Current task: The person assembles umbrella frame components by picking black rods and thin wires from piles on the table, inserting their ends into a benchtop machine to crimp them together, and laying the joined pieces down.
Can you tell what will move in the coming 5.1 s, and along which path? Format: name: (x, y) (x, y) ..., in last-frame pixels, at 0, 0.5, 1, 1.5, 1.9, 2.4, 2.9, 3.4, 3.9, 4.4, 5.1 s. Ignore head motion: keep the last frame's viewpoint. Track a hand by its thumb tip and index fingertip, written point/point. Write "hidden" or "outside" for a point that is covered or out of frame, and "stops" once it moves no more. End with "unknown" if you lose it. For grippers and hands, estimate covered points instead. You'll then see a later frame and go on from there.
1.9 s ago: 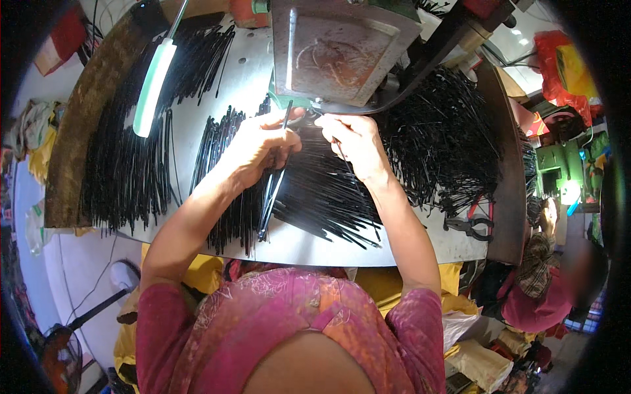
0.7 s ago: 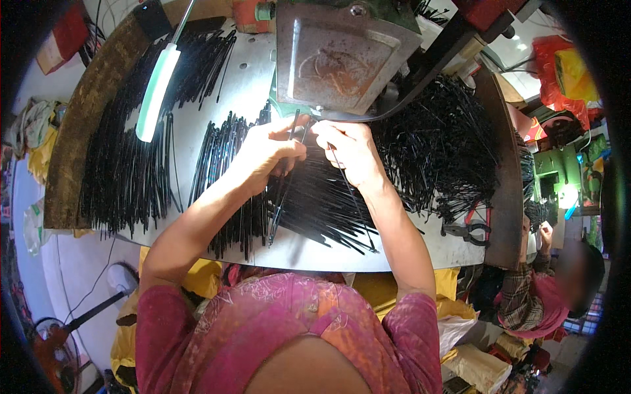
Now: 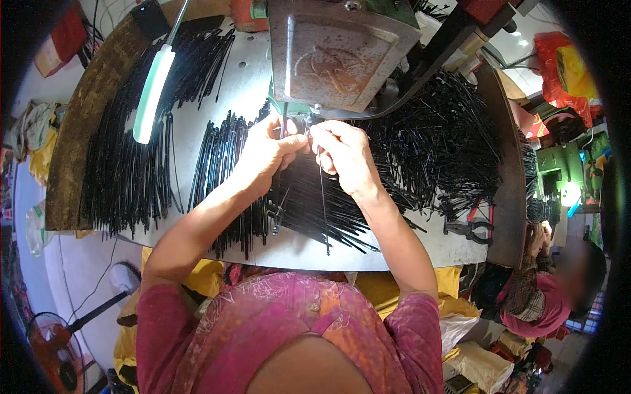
folded black umbrella rib assembly: (279, 175) (275, 179) (270, 172) (175, 180) hidden hidden hidden hidden hidden hidden hidden
thin black wire: (323, 192) (318, 191) (302, 194) hidden hidden hidden hidden hidden hidden hidden hidden
short black metal link: hidden hidden hidden hidden hidden hidden hidden hidden (400, 182) (406, 169) (343, 125)
black metal rod: hidden hidden hidden hidden hidden hidden hidden hidden hidden (316, 146) (256, 134)
left hand: (305, 137)/(296, 134) (305, 136)/(295, 131) (308, 132)/(301, 132) (194, 149)/(187, 134) (145, 162)/(142, 147) (162, 176)/(157, 167) (211, 173)/(207, 164) (325, 180)/(338, 171) (335, 173)/(341, 166) (328, 164)/(328, 161) (266, 132)/(267, 128)
right hand: (317, 134)/(312, 137) (315, 132)/(311, 138) (326, 138)/(320, 139) (379, 157)/(372, 155) (402, 179)/(396, 174) (415, 190)/(412, 185) (397, 182)/(395, 173) (414, 187)/(414, 184) (400, 179)/(404, 184) (410, 154)/(404, 157) (347, 121)/(342, 121)

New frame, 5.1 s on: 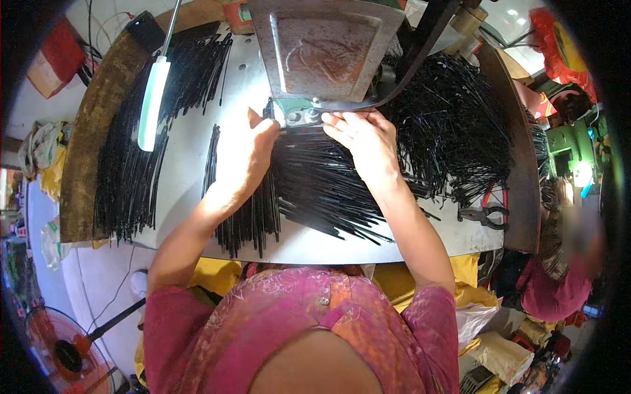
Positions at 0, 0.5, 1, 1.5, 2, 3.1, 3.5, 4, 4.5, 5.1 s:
short black metal link: (345, 116) (345, 117) (346, 114) (347, 112) (346, 111) (362, 143) (361, 170) (338, 164) (336, 156) (327, 148)
black metal rod: (258, 133) (277, 136) (279, 131) (279, 130) (278, 133) (322, 146) (379, 149) (353, 131) (349, 120) (341, 121)
long black channel rod: hidden hidden hidden hidden hidden hidden hidden (239, 147) (267, 146) (264, 147)
left hand: (269, 131)/(269, 126) (299, 133)/(299, 122) (301, 128)/(301, 120) (300, 125)/(299, 119) (299, 121)/(301, 117) (318, 136)/(321, 138) (210, 151)/(204, 151) (252, 141)/(254, 126) (280, 138)/(288, 119) (282, 138)/(289, 119)
right hand: (348, 112)/(344, 112) (345, 114)/(343, 113) (345, 113)/(344, 111) (345, 113)/(343, 109) (346, 112)/(344, 108) (367, 129)/(366, 126) (362, 146)/(359, 152) (329, 126)/(333, 140) (325, 116)/(326, 132) unknown

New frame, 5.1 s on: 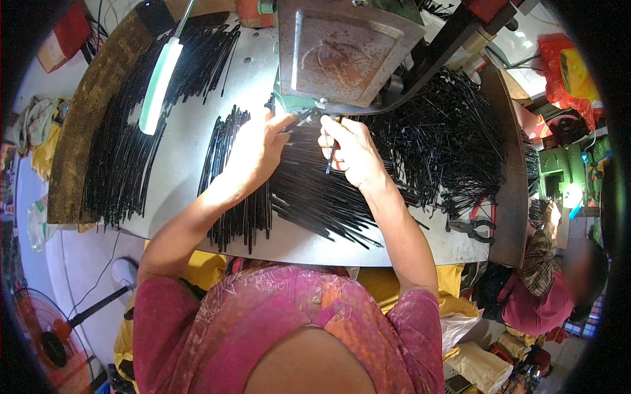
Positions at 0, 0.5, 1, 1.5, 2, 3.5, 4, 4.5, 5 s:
long black channel rod: (264, 143) (273, 160) (315, 128) (318, 110) (311, 110) (282, 171) (271, 175) stops
left hand: (283, 135)/(292, 117) (281, 155)/(276, 166) (295, 160)/(296, 138) (293, 99)/(297, 105) (289, 105)/(295, 109) (275, 124)/(280, 130) (292, 136)/(294, 136) (298, 138)/(300, 126) (299, 131)/(299, 129)

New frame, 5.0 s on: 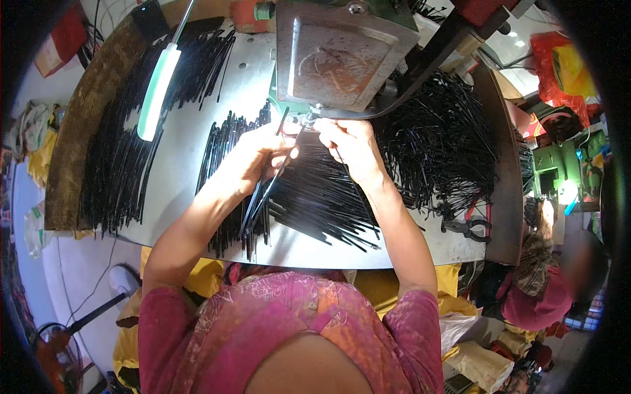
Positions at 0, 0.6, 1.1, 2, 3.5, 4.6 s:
thin black wire: (347, 172) (344, 168) (339, 194) (310, 189) hidden hidden
left hand: (294, 136)/(293, 134) (293, 138)/(297, 131) (293, 140)/(285, 150) (299, 133)/(297, 140) (220, 153)/(222, 142) (273, 140)/(270, 138)
right hand: (320, 124)/(321, 133) (318, 124)/(317, 131) (321, 136)/(316, 141) (311, 124)/(306, 135) (397, 163)/(395, 166) (423, 196)/(425, 195)

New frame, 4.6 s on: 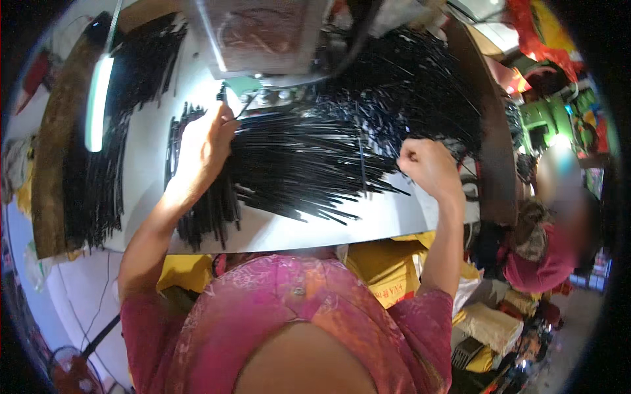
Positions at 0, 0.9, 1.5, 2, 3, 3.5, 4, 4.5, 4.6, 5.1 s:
short black metal link: (402, 158) (302, 93) (304, 92) (304, 92) (302, 130) (305, 156) (313, 155) (295, 140) stops
black metal rod: (222, 128) (235, 120) (238, 119) (236, 120) (282, 147) (317, 123) (319, 118) (304, 100) stops
long black channel rod: hidden hidden hidden hidden hidden (169, 183) (164, 187) (210, 140) (216, 139) (220, 136)
left hand: (236, 123)/(233, 122) (251, 112)/(251, 106) (254, 110)/(256, 106) (252, 109)/(252, 103) (277, 138)/(279, 141) (164, 148)/(162, 150) (160, 144)/(157, 150) (232, 121)/(236, 106) (239, 118)/(243, 103) (243, 118)/(247, 101)
right hand: (404, 160)/(406, 159) (304, 89)/(299, 90) (307, 92)/(303, 90) (306, 92)/(303, 90) (309, 113)/(307, 111) (305, 122)/(305, 129) (304, 118)/(306, 130) (285, 102)/(289, 116) stops

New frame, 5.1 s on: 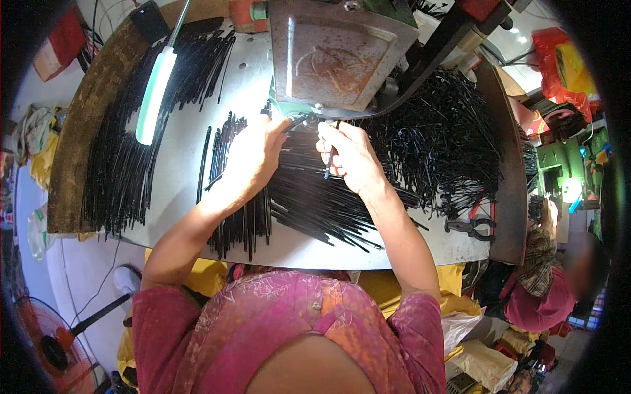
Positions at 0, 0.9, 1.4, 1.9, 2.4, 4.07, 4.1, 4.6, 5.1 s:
short black metal link: (328, 163) (310, 151) hidden hidden hidden hidden hidden hidden hidden
black metal rod: (342, 126) (324, 132) hidden hidden hidden hidden hidden hidden hidden
long black channel rod: (256, 151) (268, 182) (310, 118) (312, 114) (317, 116) (274, 178) stops
thin black wire: hidden hidden hidden hidden hidden (348, 165) (348, 165) (347, 166) (350, 179)
left hand: (281, 137)/(287, 121) (285, 169)/(280, 181) (305, 156)/(306, 157) (289, 109)/(295, 112) (277, 105)/(282, 108) (293, 145)/(297, 133) (294, 145)/(297, 132) (295, 148)/(300, 126) (294, 148)/(298, 132)
right hand: (322, 126)/(325, 140) (310, 136)/(303, 142) (357, 116)/(346, 118) (356, 113)/(342, 112) (366, 153)/(359, 156) (325, 126)/(318, 131) (325, 126)/(319, 131) (322, 124)/(321, 136) (323, 129)/(315, 134)

